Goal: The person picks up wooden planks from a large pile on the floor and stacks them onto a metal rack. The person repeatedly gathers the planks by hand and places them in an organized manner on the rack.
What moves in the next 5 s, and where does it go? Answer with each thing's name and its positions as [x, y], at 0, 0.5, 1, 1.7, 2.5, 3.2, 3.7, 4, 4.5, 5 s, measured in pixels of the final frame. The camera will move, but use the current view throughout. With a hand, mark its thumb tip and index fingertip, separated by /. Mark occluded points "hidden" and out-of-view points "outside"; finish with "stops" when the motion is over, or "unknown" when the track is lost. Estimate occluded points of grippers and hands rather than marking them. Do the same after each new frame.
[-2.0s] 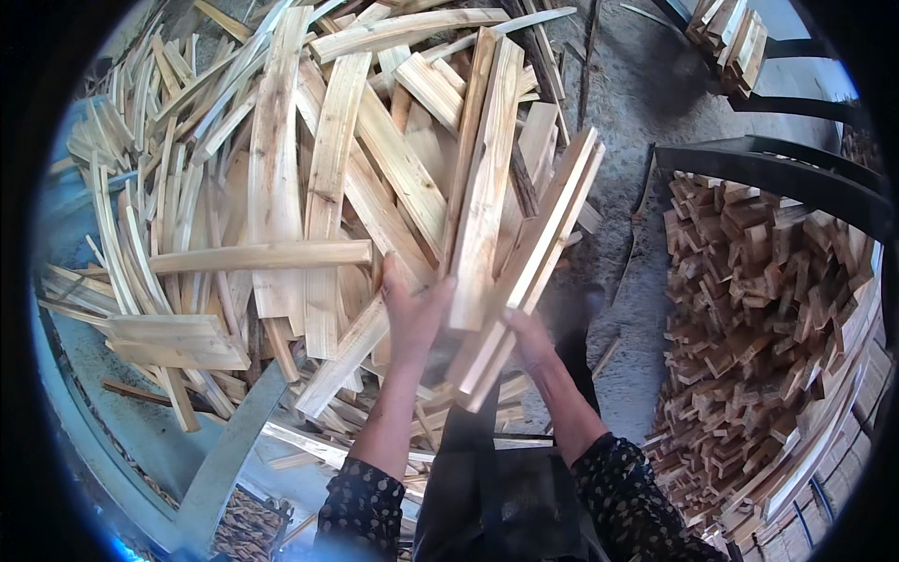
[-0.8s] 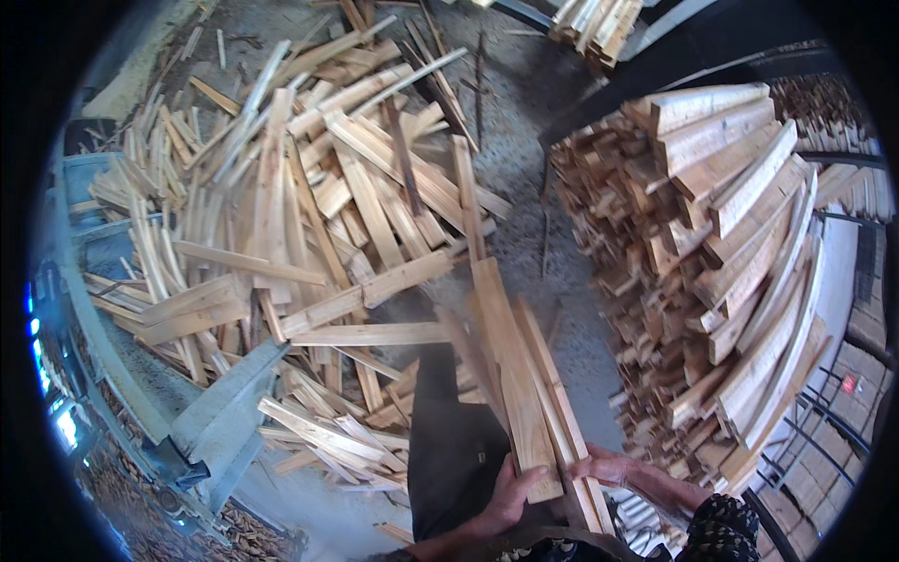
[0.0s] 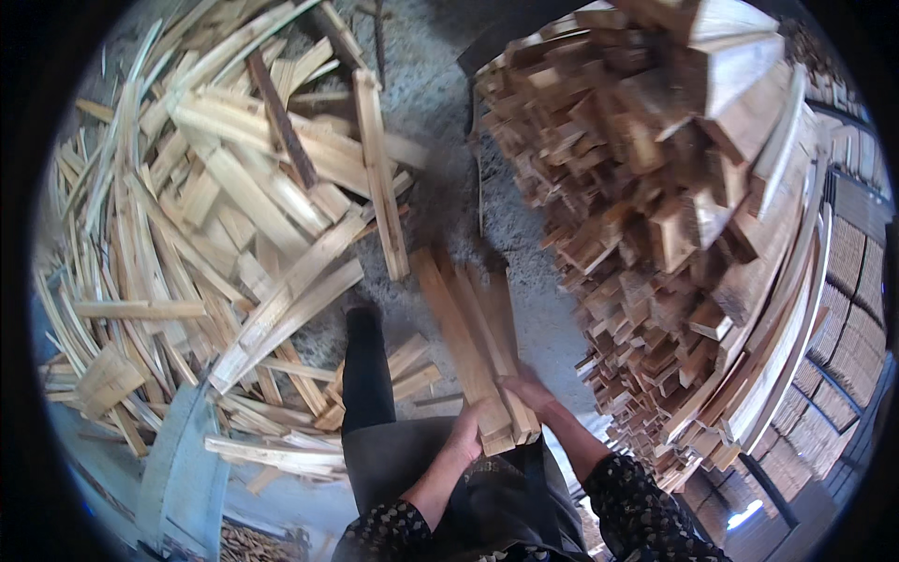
bundle of pale wooden planks: [473, 351] [454, 418] [873, 253] [759, 96] stops
bundle of wide wooden planks: hidden hidden hidden hidden [304, 307] [190, 218] [107, 217] [181, 159] [261, 178] [279, 231]
long knotty wooden plank: [381, 171] [381, 171] [381, 171] [381, 171] [417, 162] [331, 154] [428, 31] [350, 75] [302, 129] [334, 158]
dark bark-covered strip: [281, 119] [281, 119] [281, 119] [281, 119] [281, 119] [341, 41] [370, 12] [379, 48] stops
left hand: [487, 402]/[490, 394] [553, 506]/[524, 449] [702, 526]/[750, 475] [399, 291]/[397, 266] [319, 293]/[317, 259] [226, 257]/[175, 252] [84, 165]/[73, 170] [152, 108]/[138, 112] [284, 209]/[244, 209] [318, 236]/[287, 232]
right hand: [498, 382]/[503, 368] [543, 512]/[513, 423] [739, 516]/[814, 432] [460, 435]/[454, 395] [393, 189]/[408, 175] [295, 159]/[299, 157] [391, 93]/[407, 51] [319, 108]/[328, 73] [304, 143]/[312, 132] [331, 145]/[338, 157]

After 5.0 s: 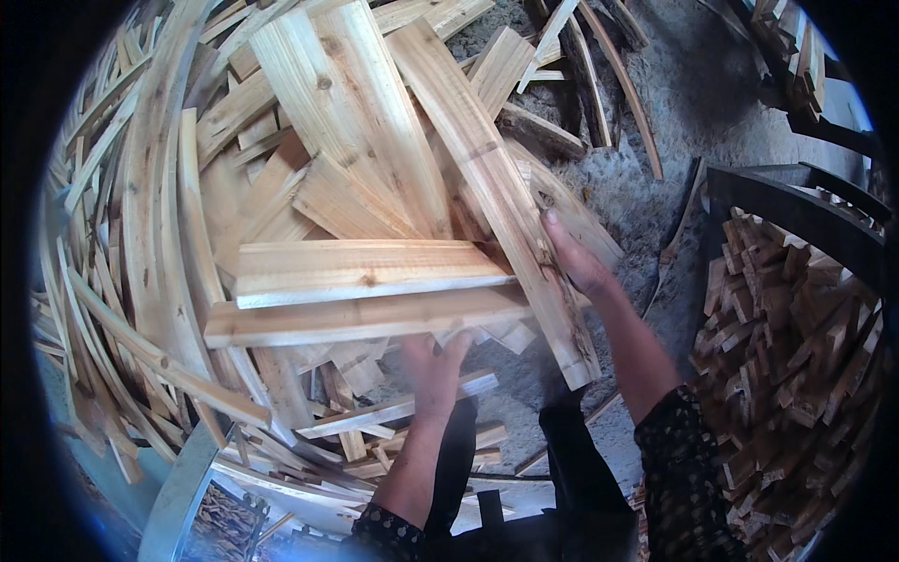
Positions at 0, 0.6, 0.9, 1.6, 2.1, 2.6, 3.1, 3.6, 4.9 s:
bundle of wide wooden planks: [393, 274] [468, 366] [567, 479] [547, 477] hidden hidden hidden hidden hidden
long knotty wooden plank: [499, 197] [554, 399] [605, 521] [549, 472] hidden hidden [840, 481] hidden hidden
small bundle of tan planks: hidden hidden hidden [525, 341] [525, 341] [525, 341] [525, 341] [525, 341] [481, 331]
left hand: [467, 329]/[413, 291] [527, 487]/[496, 429] outside/[604, 528] [563, 517]/[553, 480] unknown
right hand: [542, 206]/[522, 211] [577, 468]/[593, 381] outside/[606, 510] [570, 494]/[587, 458] unknown

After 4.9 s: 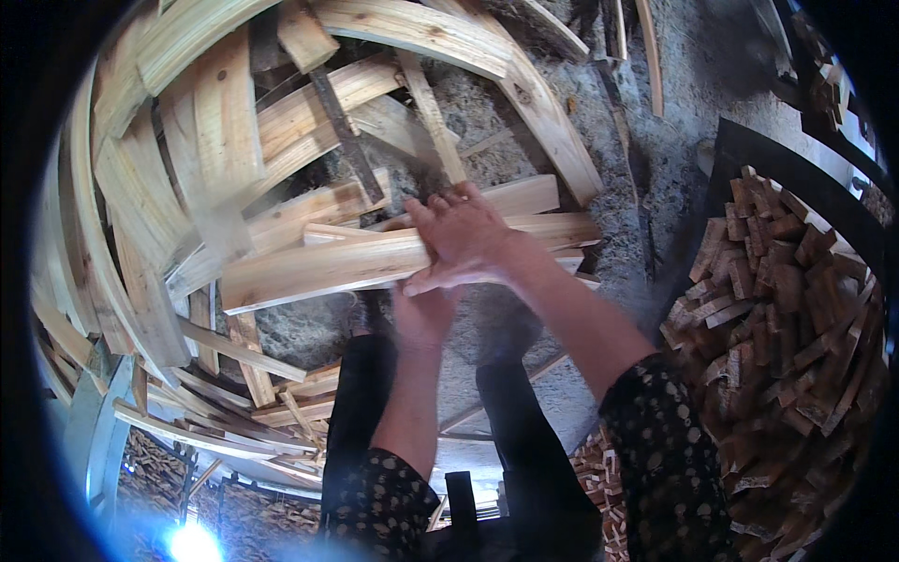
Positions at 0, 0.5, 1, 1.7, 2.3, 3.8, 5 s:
small bundle of tan planks: [407, 257] [450, 373] [502, 403] hidden hidden hidden hidden
narrow wooden slat: hidden hidden hidden hidden hidden [48, 266] [42, 288]
left hand: [396, 271]/[423, 248] [440, 389]/[472, 371] [500, 413]/[502, 397] unknown
right hand: [418, 294]/[414, 206] [500, 446]/[503, 366] [505, 458]/[524, 389] unknown

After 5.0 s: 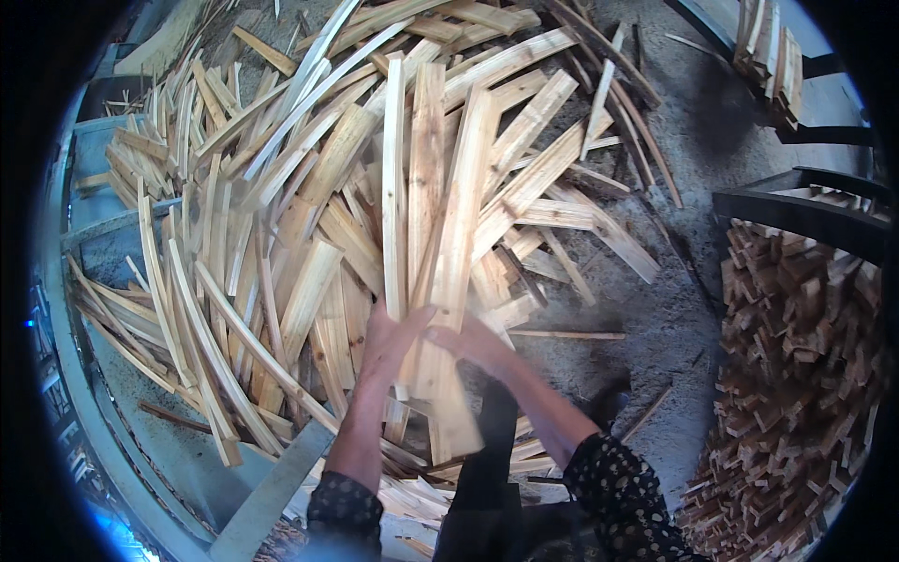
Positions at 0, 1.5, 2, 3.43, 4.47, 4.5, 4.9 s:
bundle of mixed wooden planks: [438, 253] [597, 464] [778, 523] [840, 425] [833, 435] [833, 435] [829, 442]
left hand: [428, 314]/[404, 284] [593, 500]/[590, 488] outside [790, 521]/[811, 505] unknown
right hand: [425, 334]/[426, 307] [606, 507]/[609, 476] unknown

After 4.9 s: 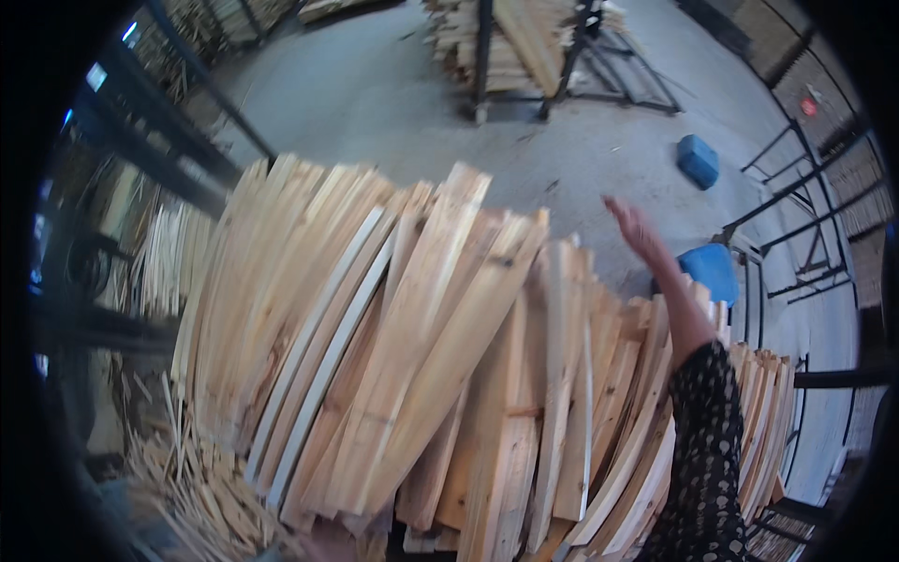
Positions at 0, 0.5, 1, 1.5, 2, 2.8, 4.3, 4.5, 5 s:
bundle of mixed wooden planks: [428, 351] [468, 385] [508, 392] [543, 397] [500, 407] [478, 397] hidden hidden hidden
left hand: [307, 527]/[323, 510] [345, 551]/[362, 526] [383, 538]/[405, 518] [437, 545]/[446, 528] [409, 542]/[436, 531] [465, 547]/[467, 551] [282, 529]/[285, 528] [246, 494]/[246, 493] [250, 457]/[231, 442]
right hand: [610, 206]/[600, 209] [462, 172]/[457, 162] [564, 189]/[551, 191] [599, 215]/[595, 219] [645, 364]/[673, 310] [696, 544]/[706, 537] [265, 466]/[271, 465] [272, 448]/[278, 446] [247, 409]/[241, 399]

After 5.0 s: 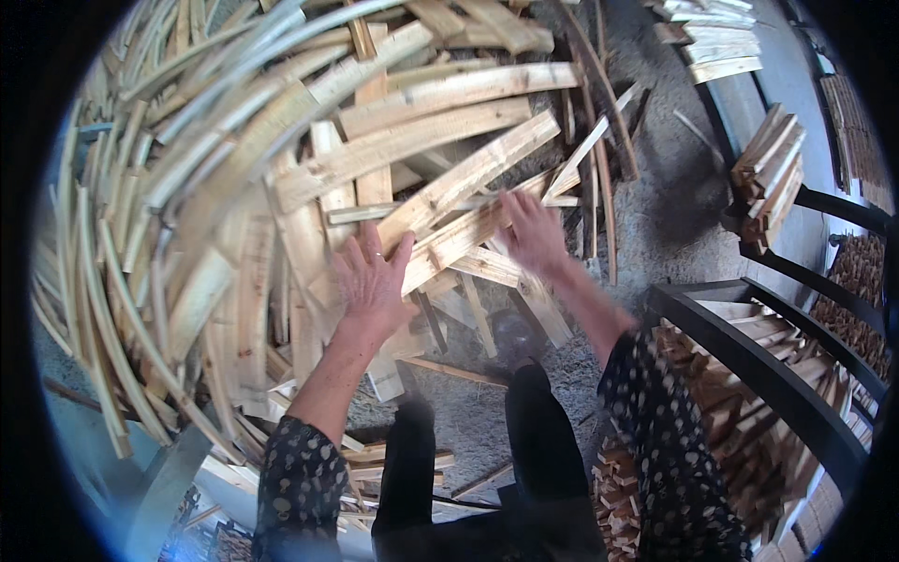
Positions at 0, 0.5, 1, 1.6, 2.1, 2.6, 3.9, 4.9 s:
bundle of broad wooden planks: [464, 204] [421, 275] [328, 337] [301, 308] [343, 284] [335, 292] [347, 246] [393, 532]
thin pale wooden stick: [449, 205] [443, 216] [454, 229] [566, 110] [550, 169] stops
flat tan wooden plank: [400, 148] [400, 148] [400, 148] [400, 148] [401, 141] [416, 164] [411, 264] [548, 547]
left hand: [408, 305]/[399, 231] [323, 433]/[300, 378] [398, 550]/[385, 517] [416, 527]/[380, 488] [380, 485]/[332, 459] [379, 493]/[328, 468] [377, 370]/[325, 344] [502, 538]/[467, 494]
right hand: [501, 232]/[508, 202] [527, 252]/[532, 200] [506, 255]/[510, 238] [582, 187]/[595, 152] [462, 88]/[465, 110] [463, 144]/[451, 154] [409, 341]/[397, 334] [546, 542]/[529, 484]

